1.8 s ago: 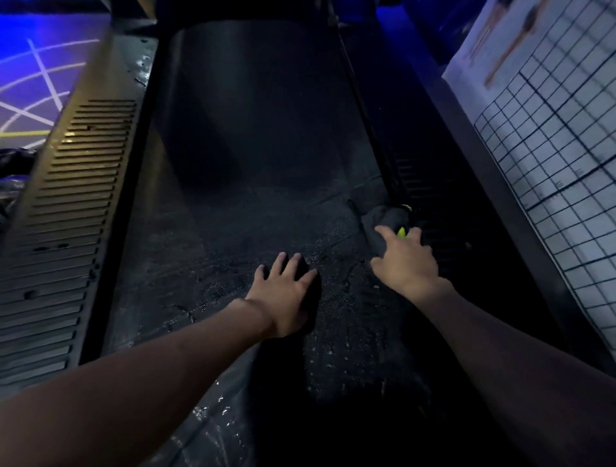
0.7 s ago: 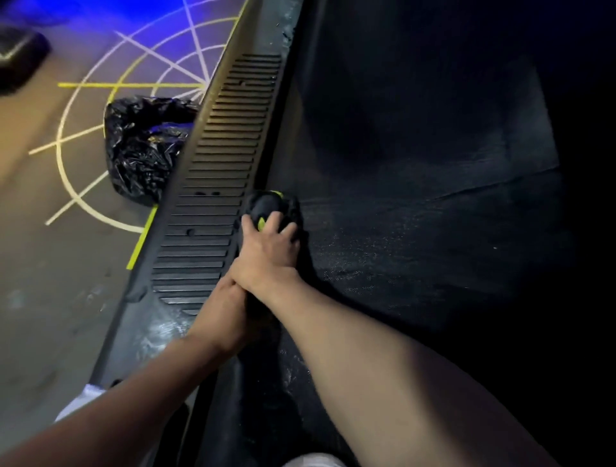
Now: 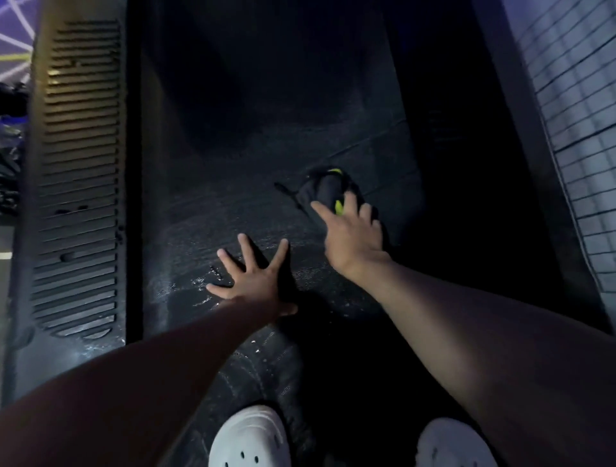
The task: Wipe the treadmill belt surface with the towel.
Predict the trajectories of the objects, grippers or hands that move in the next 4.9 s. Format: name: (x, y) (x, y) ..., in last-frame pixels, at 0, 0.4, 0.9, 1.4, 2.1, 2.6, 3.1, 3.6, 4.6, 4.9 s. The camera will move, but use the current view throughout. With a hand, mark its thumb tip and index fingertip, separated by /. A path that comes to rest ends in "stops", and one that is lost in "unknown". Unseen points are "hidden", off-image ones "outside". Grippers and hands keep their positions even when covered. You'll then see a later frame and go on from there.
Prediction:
dark gray and yellow towel: (327, 196) (339, 201) (339, 201) (340, 214) (417, 207) (412, 221) (328, 231) (139, 261) (352, 272) (431, 287)
left hand: (300, 311)/(288, 236) (294, 310)/(289, 237) (296, 309)/(287, 234) (330, 311)/(292, 242) (332, 306)/(297, 243) (283, 326)/(262, 275) (240, 334)/(223, 288) (203, 353)/(200, 332) (301, 356)/(291, 332) (316, 371)/(306, 339)
right hand: (331, 235)/(316, 197) (333, 249)/(323, 203) (324, 235)/(325, 200) (340, 258)/(330, 207) (406, 236)/(410, 199) (390, 242)/(402, 210) (319, 254)/(318, 220) (124, 294)/(127, 265) (345, 294)/(340, 265) (422, 308)/(424, 275)

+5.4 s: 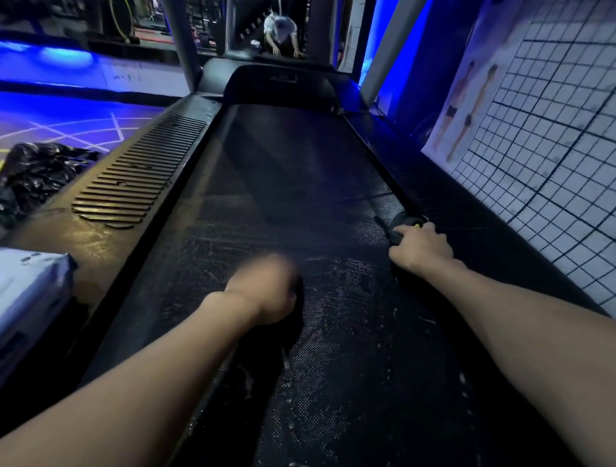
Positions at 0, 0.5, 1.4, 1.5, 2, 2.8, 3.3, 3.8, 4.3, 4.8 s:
dark gray and yellow towel: (404, 229) (225, 213) (324, 232) (354, 236) (431, 258) (234, 250) (149, 265) (293, 273) (473, 305) (455, 311)
left hand: (294, 292)/(302, 279) (195, 290)/(201, 278) (277, 318)/(273, 301) (299, 320)/(294, 304) (323, 323)/(332, 311) (196, 360)/(206, 350) (165, 373)/(174, 353) (284, 401)/(271, 367) (378, 412)/(375, 363) (355, 406)/(365, 363)
right hand: (396, 248)/(394, 228) (196, 241)/(213, 222) (320, 257)/(310, 238) (349, 259)/(341, 240) (423, 281)/(417, 257) (204, 295)/(221, 257) (128, 307)/(124, 281) (288, 309)/(279, 282) (466, 333)/(452, 305) (433, 330)/(435, 294)

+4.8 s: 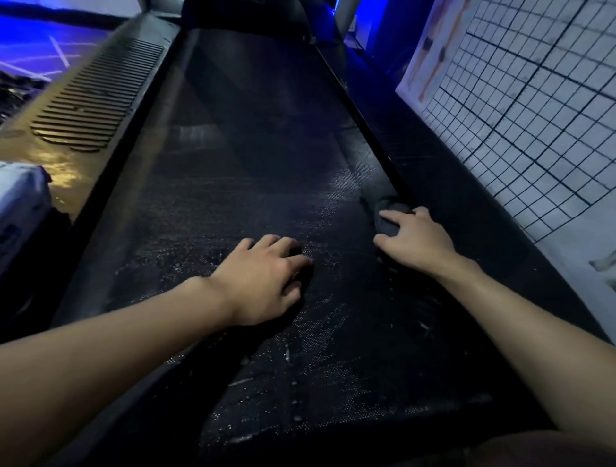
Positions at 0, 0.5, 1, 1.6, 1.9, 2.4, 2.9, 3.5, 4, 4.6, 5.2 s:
dark gray and yellow towel: (393, 220) (222, 204) (105, 221) (296, 227) (414, 245) (384, 249) (172, 247) (112, 276) (338, 266) (451, 304) (220, 288)
left hand: (304, 283)/(316, 257) (190, 316)/(211, 306) (151, 363)/(179, 311) (281, 342)/(285, 316) (345, 340)/(352, 317) (300, 357)/(318, 338) (172, 417)/(207, 390) (209, 432)/(228, 405) (327, 395)/(335, 369) (333, 406)/(352, 374) (157, 449)/(146, 463)
right hand: (373, 234)/(380, 208) (195, 227)/(207, 205) (71, 265)/(81, 232) (293, 253)/(283, 223) (406, 266)/(399, 238) (363, 270)/(362, 242) (125, 297)/(149, 260) (112, 327)/(100, 288) (336, 304)/(320, 266) (443, 337)/(428, 295) (189, 348)/(194, 296)

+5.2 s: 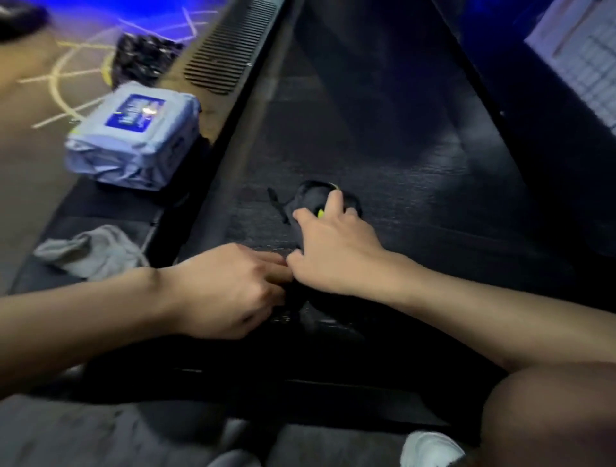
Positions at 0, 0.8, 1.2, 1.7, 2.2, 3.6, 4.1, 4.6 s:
dark gray and yellow towel: (320, 206) (231, 270) (367, 290) (574, 293) (438, 246) (299, 258) (343, 255) (401, 175)
left hand: (269, 305)/(261, 312) (195, 230)/(208, 239) (311, 258)/(337, 240) (399, 272)/(409, 257) (360, 247)/(379, 222) (287, 181)/(292, 180) (299, 182)/(307, 161) (368, 177)/(362, 157)
right hand: (292, 247)/(298, 211) (230, 336)/(211, 296) (384, 357)/(357, 308) (551, 335)/(554, 287) (424, 285)/(420, 239) (335, 284)/(297, 247) (383, 287)/(340, 250) (418, 200)/(401, 165)

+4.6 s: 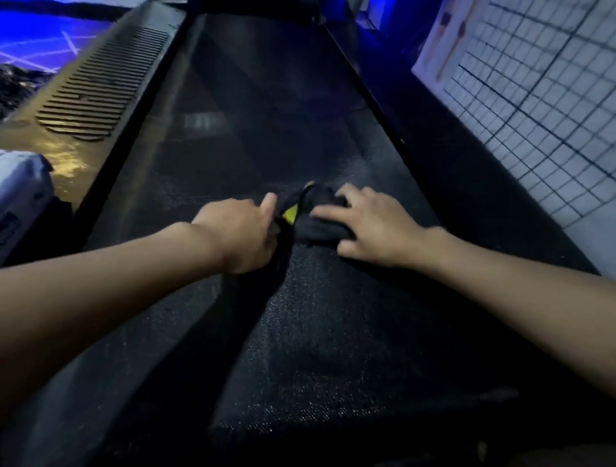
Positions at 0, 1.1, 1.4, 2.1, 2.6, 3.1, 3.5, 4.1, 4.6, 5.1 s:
dark gray and yellow towel: (316, 217) (366, 180) (327, 166) (322, 127) (177, 120) (282, 152) (241, 276) (205, 272) (223, 258) (216, 253)
left hand: (279, 227)/(270, 204) (259, 219)/(248, 196) (215, 196)/(211, 198) (234, 185)/(222, 172) (191, 174)/(177, 139) (205, 190)/(197, 160) (225, 244)/(227, 241) (162, 237)/(187, 252) (185, 241)/(187, 233) (154, 204)/(150, 212)
right hand: (337, 242)/(314, 206) (359, 202)/(364, 166) (311, 179)/(319, 148) (326, 137)/(329, 120) (172, 136)/(173, 121) (290, 171)/(279, 149) (258, 315)/(220, 280) (229, 304)/(215, 218) (230, 225)/(229, 231) (232, 237)/(253, 224)

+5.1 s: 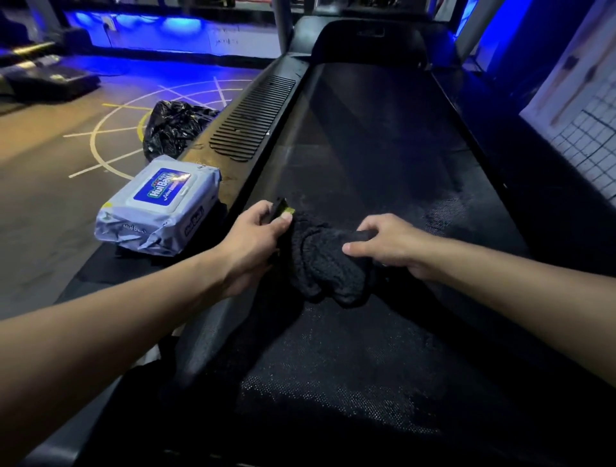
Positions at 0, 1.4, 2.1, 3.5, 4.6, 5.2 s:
dark gray and yellow towel: (325, 258) (357, 246) (359, 249) (357, 219) (355, 214) (349, 260)
left hand: (293, 213)/(291, 219) (313, 244)/(293, 226) (342, 217)/(321, 222) (295, 120)/(301, 113) (266, 188)/(271, 184) (268, 266)/(260, 263)
right hand: (338, 248)/(355, 241) (388, 269)/(388, 266) (399, 209)/(403, 226) (437, 112)/(426, 106) (429, 182)/(415, 177) (414, 330)/(410, 309)

